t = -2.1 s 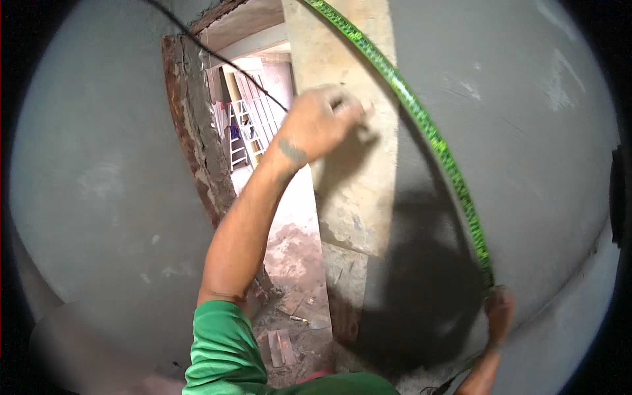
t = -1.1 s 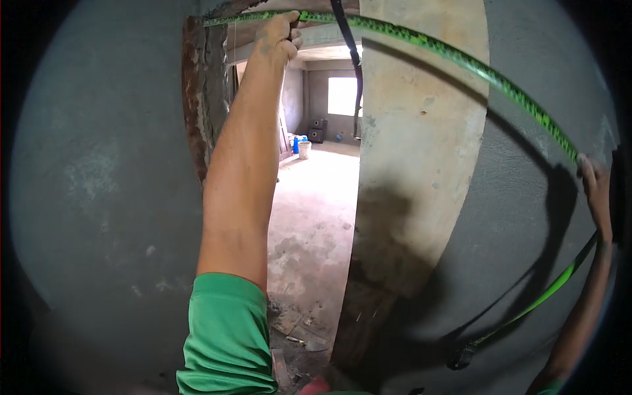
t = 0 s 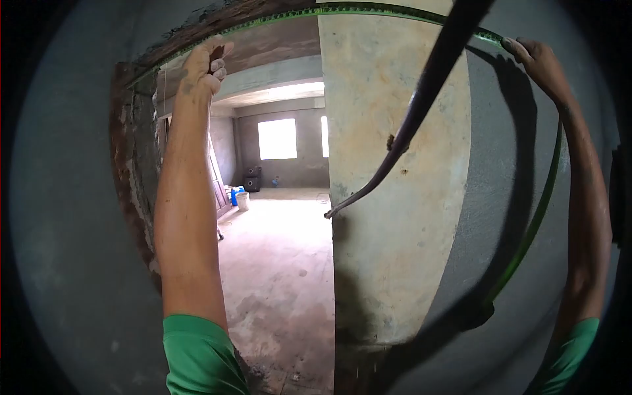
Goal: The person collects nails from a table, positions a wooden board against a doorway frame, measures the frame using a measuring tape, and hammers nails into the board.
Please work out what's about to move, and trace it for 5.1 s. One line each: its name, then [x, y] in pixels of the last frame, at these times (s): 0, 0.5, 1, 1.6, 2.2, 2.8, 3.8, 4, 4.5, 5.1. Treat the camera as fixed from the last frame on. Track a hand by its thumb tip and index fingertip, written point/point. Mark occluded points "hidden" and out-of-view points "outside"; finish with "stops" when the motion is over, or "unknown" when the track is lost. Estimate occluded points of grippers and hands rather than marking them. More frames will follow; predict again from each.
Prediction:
green measuring tape: [360, 9] outside outside outside outside [321, 3] outside outside outside outside
pale plywood board: [395, 197] [395, 197] [395, 197] [395, 197] [395, 197] [395, 197] [395, 197] [395, 197] [395, 197] [372, 168]
left hand: [219, 39]/[221, 42] [278, 3]/[283, 20] outside/[320, 4] [301, 2]/[299, 6] outside/[236, 5] [198, 22]/[213, 30] [201, 19]/[208, 21] [200, 18]/[208, 21] [198, 8]/[209, 18] [337, 5]/[343, 6]
right hand: [505, 41]/[519, 56] [504, 24]/[521, 42] [512, 18]/[522, 30] [504, 32]/[518, 45] [517, 42]/[527, 55] [523, 49]/[537, 65] [490, 12]/[487, 17] [481, 1]/outside [465, 0]/[475, 15] outside/[479, 13]

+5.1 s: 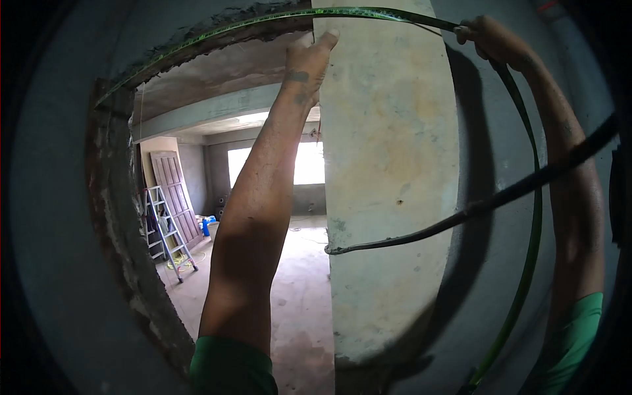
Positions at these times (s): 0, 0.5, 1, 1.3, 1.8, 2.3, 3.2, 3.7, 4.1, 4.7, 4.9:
green measuring tape: [360, 12] [362, 17] [369, 18] [373, 19] [376, 17] [371, 18] [356, 21] [366, 18] stops
left hand: [336, 33]/[338, 34] [341, 37]/[339, 38] [342, 23]/[325, 37] [354, 22]/[323, 41] [353, 22]/[322, 38] [350, 24]/[323, 40] [344, 23]/[325, 41] [342, 18]/[323, 39] [346, 21]/[321, 41] [345, 22]/[322, 40] unknown
right hand: [460, 29]/[469, 43] [455, 35]/[460, 47] [456, 36]/[460, 46] [464, 40]/[462, 46] [456, 37]/[461, 49] [456, 36]/[464, 49] [460, 43]/[454, 43] [468, 45]/[461, 48] [466, 48]/[460, 50] [455, 37]/[457, 46] [453, 36]/[456, 45]

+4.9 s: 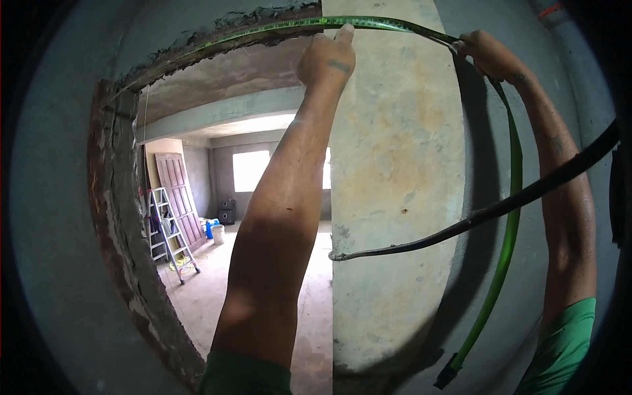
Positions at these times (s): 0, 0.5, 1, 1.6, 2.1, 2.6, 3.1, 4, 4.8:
green measuring tape: [370, 22] [369, 24] [366, 24] [216, 65] [388, 32] [384, 43] [388, 89] [407, 84] hidden
pale plywood board: [398, 211] [398, 212] [400, 212] [395, 224] [394, 219] [396, 228] [424, 233] stops
right hand: [459, 42]/[462, 51] [460, 44]/[464, 54] [456, 45]/[463, 55] [460, 49]/[460, 52] [448, 48]/[449, 60] [445, 55]/[451, 70] [454, 58]/[455, 70] [461, 55]/[459, 60] unknown

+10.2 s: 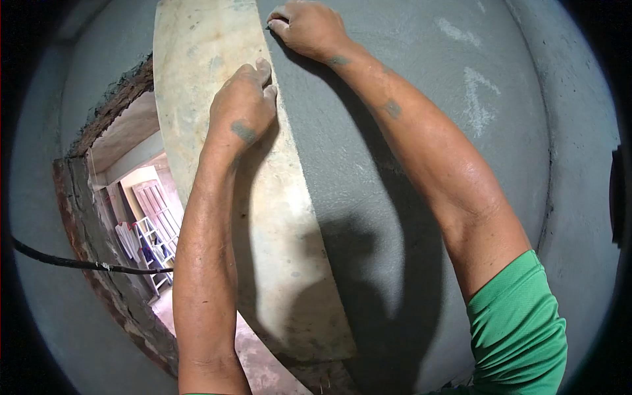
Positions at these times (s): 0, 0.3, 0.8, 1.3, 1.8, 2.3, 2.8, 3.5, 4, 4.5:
small metal nail: [267, 27] [266, 25] [269, 37] [266, 27] [269, 30] [410, 270] [450, 384] hidden hidden hidden
left hand: [270, 86]/[265, 68] [270, 87]/[264, 67] [270, 87]/[265, 64] [271, 88]/[266, 65] [271, 88]/[264, 65] [268, 88]/[262, 62] [439, 379]/[444, 367] [416, 323]/[415, 312] unknown
right hand: [279, 19]/[286, 22] [275, 21]/[281, 25] [284, 28]/[285, 33] [277, 18]/[281, 22] [286, 23]/[287, 32] [439, 141]/[431, 137] [458, 387]/[452, 385] outside unknown

